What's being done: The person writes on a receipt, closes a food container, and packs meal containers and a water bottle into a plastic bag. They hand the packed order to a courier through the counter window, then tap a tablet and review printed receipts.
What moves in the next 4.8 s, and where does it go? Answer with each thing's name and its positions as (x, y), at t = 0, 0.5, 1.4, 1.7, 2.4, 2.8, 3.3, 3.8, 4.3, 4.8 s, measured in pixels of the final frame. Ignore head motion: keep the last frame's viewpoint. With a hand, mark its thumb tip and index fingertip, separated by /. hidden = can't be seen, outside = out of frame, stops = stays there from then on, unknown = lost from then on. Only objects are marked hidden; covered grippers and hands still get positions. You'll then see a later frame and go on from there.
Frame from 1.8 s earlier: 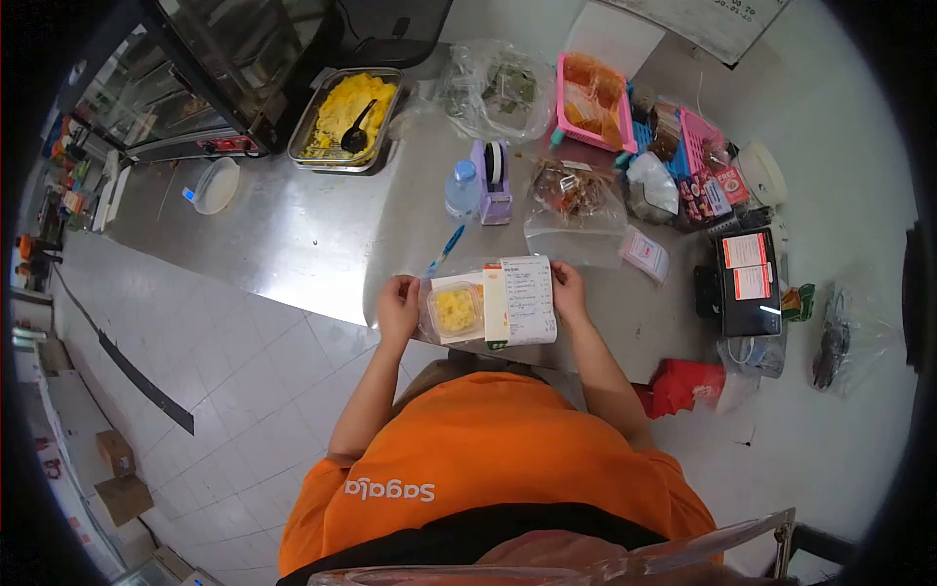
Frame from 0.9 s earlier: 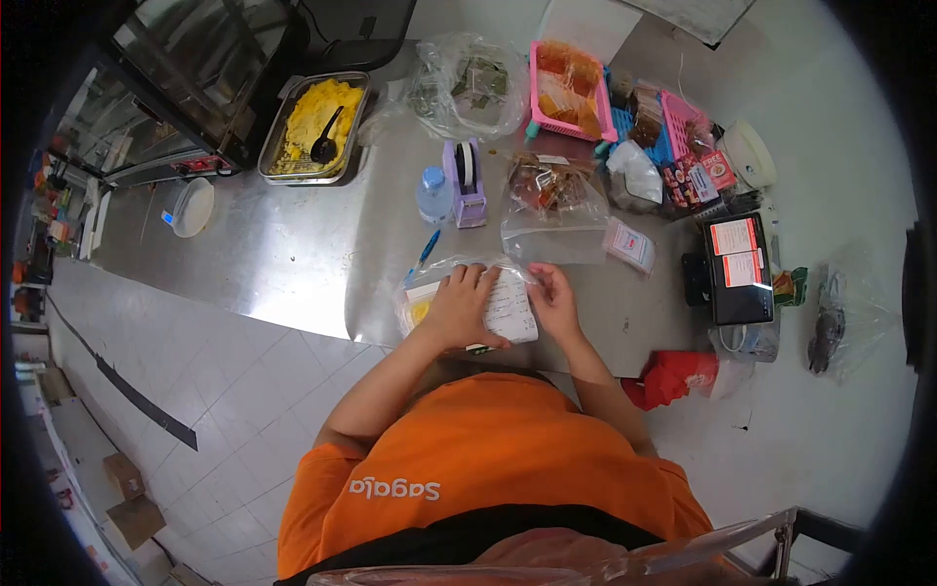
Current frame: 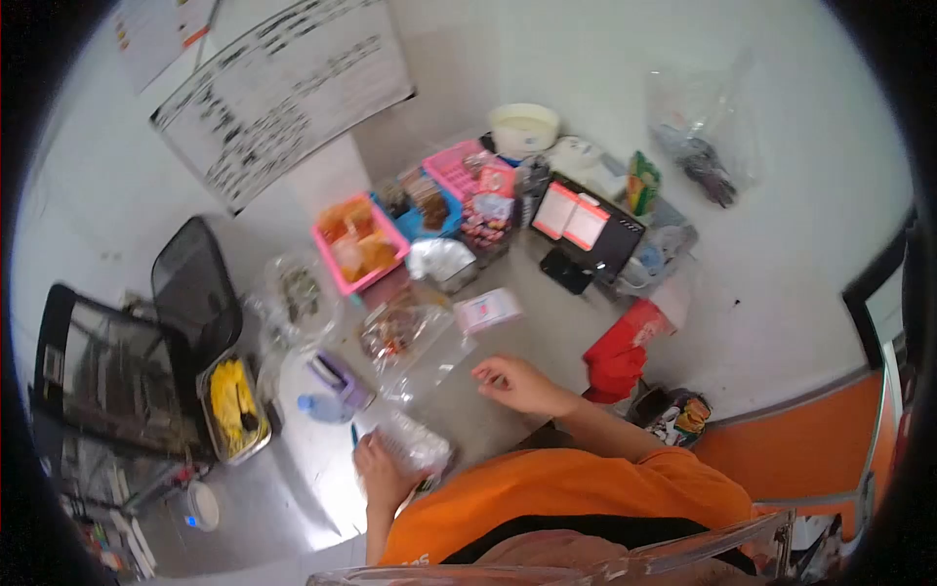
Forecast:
clear plastic bag with meal containers and receipt: (407, 447) (393, 460) stops
small clear plastic bag: hidden hidden hidden hidden hidden (644, 208) (620, 276) (551, 465) (535, 476) (547, 429)
left hand: (428, 471)/(375, 431) (533, 354)/(525, 310) (591, 340)/(578, 308) unknown
right hand: (483, 385)/(478, 373) (666, 235)/(665, 230) (651, 226)/(643, 220) (650, 229)/(642, 219) (645, 222)/(641, 221) (654, 214)/(651, 214) (642, 316)/(640, 308) (579, 509)/(568, 510) (545, 483)/(526, 462) (560, 434)/(556, 430)

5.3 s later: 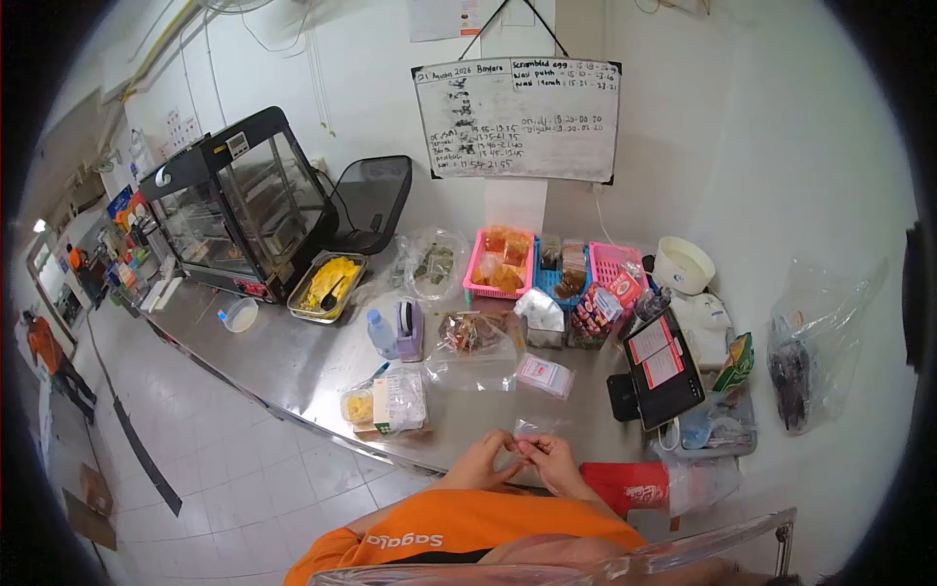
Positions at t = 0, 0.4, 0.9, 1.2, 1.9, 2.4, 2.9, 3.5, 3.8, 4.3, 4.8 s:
small clear plastic bag: (524, 442) (524, 441) (497, 431) (479, 414) (475, 420) (481, 416) (474, 435) (464, 442) (463, 442) (471, 423) (464, 413)
left hand: (522, 467)/(512, 448) (510, 455)/(499, 443) (470, 430)/(463, 431) (471, 423)/(466, 420) (444, 428)/(435, 430) (452, 425)/(439, 427) (454, 422)/(443, 424) (452, 430)/(434, 427) (447, 442)/(426, 435) (429, 423)/(421, 423) (434, 409)/(433, 392)
right hand: (519, 447)/(516, 443) (508, 444)/(508, 441) (523, 420)/(527, 417) (495, 411)/(492, 405) (505, 418)/(529, 424) (514, 413)/(532, 418) (480, 422)/(484, 403) (465, 427)/(483, 424) (479, 437)/(498, 432) (517, 407)/(516, 403) (497, 408)/(494, 397)

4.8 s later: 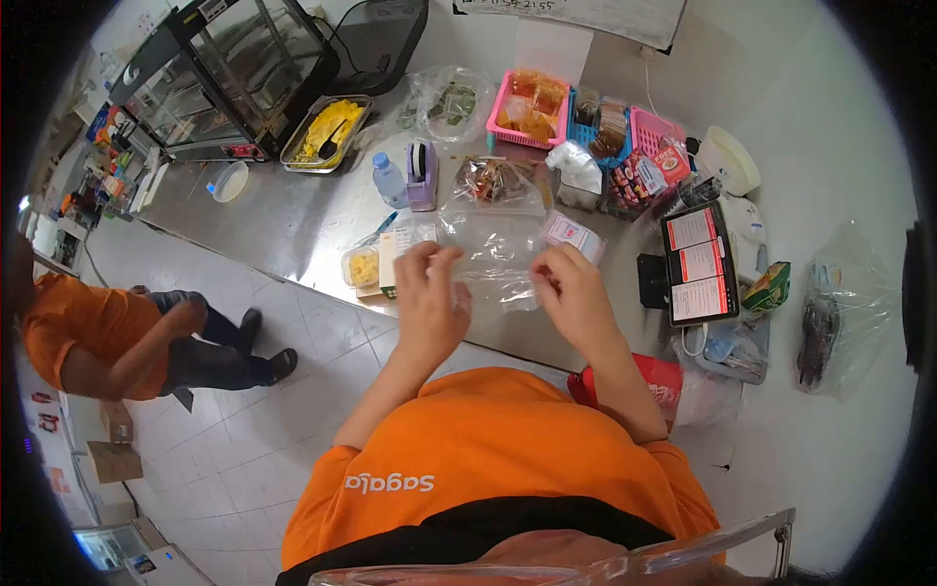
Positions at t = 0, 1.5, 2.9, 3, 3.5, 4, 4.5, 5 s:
small clear plastic bag: (499, 289) (541, 330) (557, 304) (562, 319) (551, 328) (558, 329) (564, 313) (514, 296)
left hand: (460, 282)/(463, 261) (519, 298)/(508, 311) (517, 299)/(519, 300) (521, 303)/(522, 304) (517, 300)/(506, 307) (518, 311)/(515, 305) (530, 297)/(519, 303) (481, 282)/(470, 293)
right hand: (539, 284)/(537, 271) (558, 339)/(571, 315) (585, 309)/(591, 288) (595, 322)/(602, 300) (694, 320)/(708, 322) (629, 334)/(648, 312) (606, 310)/(614, 294) (551, 262)/(572, 269)

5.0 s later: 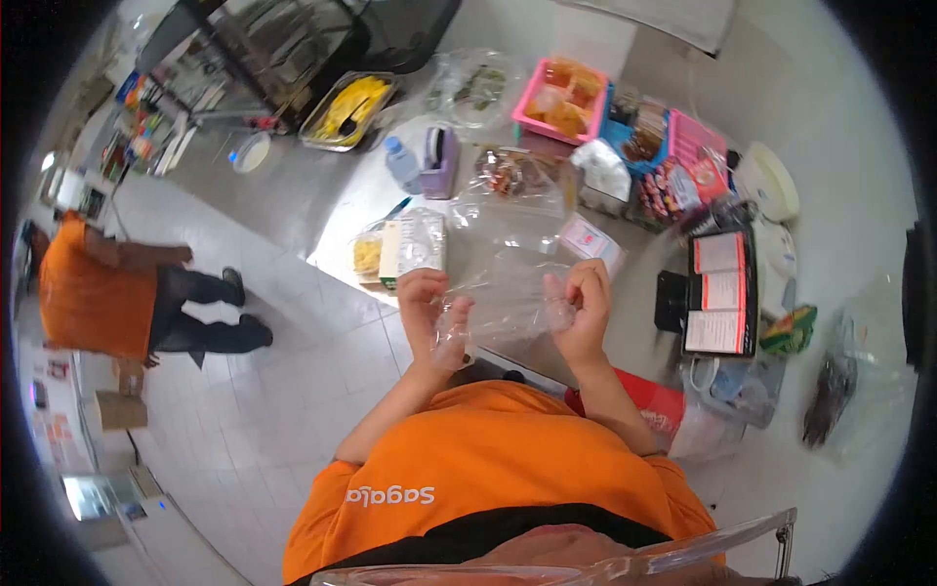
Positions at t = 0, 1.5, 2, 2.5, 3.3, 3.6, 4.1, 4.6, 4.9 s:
small clear plastic bag: (501, 315) (322, 227) (313, 231) (334, 229) (307, 213) (301, 212) (305, 218) (304, 215) (305, 229)
small water bottle with blue cap: (403, 164) (306, 210) (305, 219) (329, 224) (298, 217) (294, 216) (304, 214) (305, 212) (306, 223)
left hand: (465, 296)/(452, 307) (313, 216)/(324, 228) (292, 215)/(303, 222) (302, 206)/(291, 215) (275, 194)/(272, 191) (277, 200)/(276, 187) (287, 197)/(288, 181) (283, 201)/(287, 187) (293, 207)/(301, 198)
right hand: (549, 281)/(570, 292) (292, 203)/(303, 189) (292, 220)/(300, 199) (347, 223)/(345, 217) (311, 210)/(312, 202) (293, 197)/(301, 197) (301, 201)/(298, 199) (297, 185)/(288, 188) (304, 201)/(299, 195)

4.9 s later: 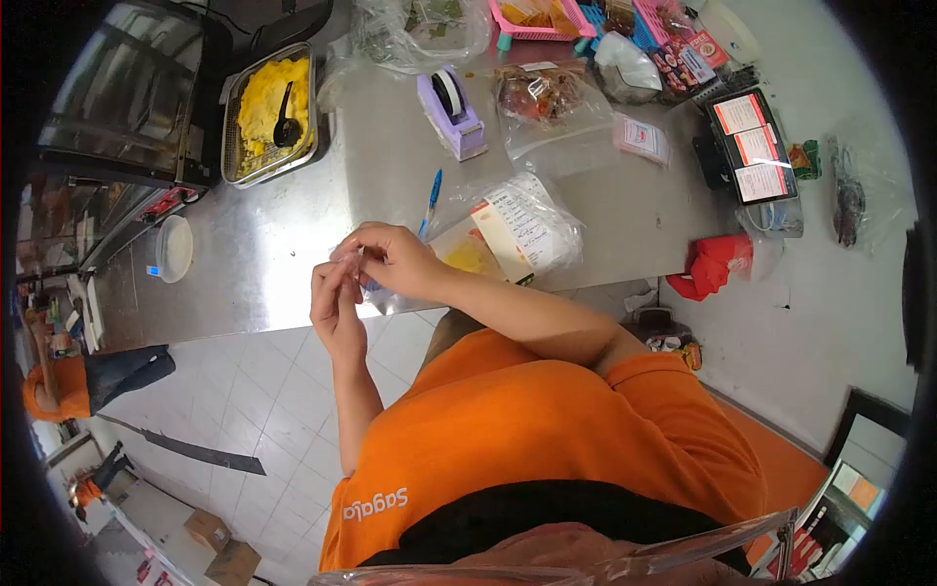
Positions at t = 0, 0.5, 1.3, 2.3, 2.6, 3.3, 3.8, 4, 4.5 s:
small clear plastic bag: (375, 294) (376, 295) (368, 284) (378, 272) stops
small water bottle with blue cap: (375, 286) (375, 281) (376, 274) stops
left hand: (347, 279)/(350, 260) (350, 272)/(340, 261) (340, 261)/(346, 259) (328, 267)/(331, 263) (366, 306)/(333, 315) (475, 273)/(459, 270) (447, 267)/(442, 248) (445, 267)/(435, 249) (580, 272)/(568, 215)
right hand: (354, 260)/(338, 258) (354, 273)/(349, 277) (366, 278)/(360, 271) (559, 227)/(561, 196) (563, 207)/(550, 199) (596, 206)/(585, 191) (584, 206)/(579, 189) (591, 203)/(586, 188) (616, 229)/(608, 211)

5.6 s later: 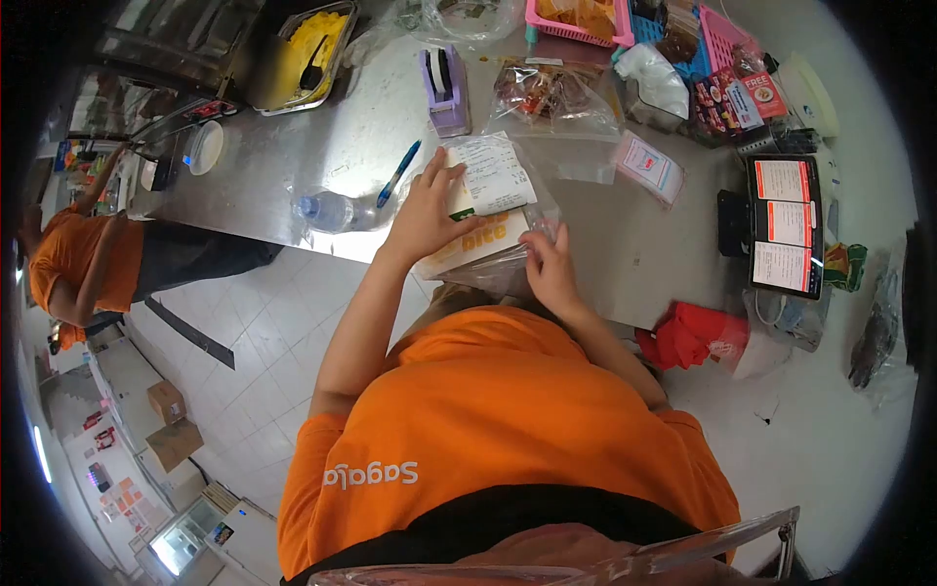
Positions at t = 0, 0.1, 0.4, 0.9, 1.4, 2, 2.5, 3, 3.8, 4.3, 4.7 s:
clear plastic bag with meal containers and receipt: (477, 205) (478, 207) (483, 213) (474, 214) (479, 213) (482, 207) (476, 210) (476, 216) (440, 238) (408, 232) (431, 236)
left hand: (479, 223)/(460, 169) (481, 225)/(462, 172) (488, 248)/(466, 194) (479, 253)/(460, 194) (481, 260)/(458, 202) (473, 266)/(449, 207) (473, 270)/(450, 209) (473, 280)/(452, 218) (394, 262)/(388, 255) (317, 269)/(335, 262) (375, 295)/(388, 272)
right hand: (532, 254)/(527, 238) (533, 258)/(524, 244) (532, 270)/(526, 238) (536, 264)/(525, 229) (535, 264)/(527, 232) (557, 229)/(553, 217) (546, 223)/(544, 204) (533, 210)/(534, 186) (544, 214)/(561, 169) (522, 174)/(515, 129) (528, 222)/(528, 184)

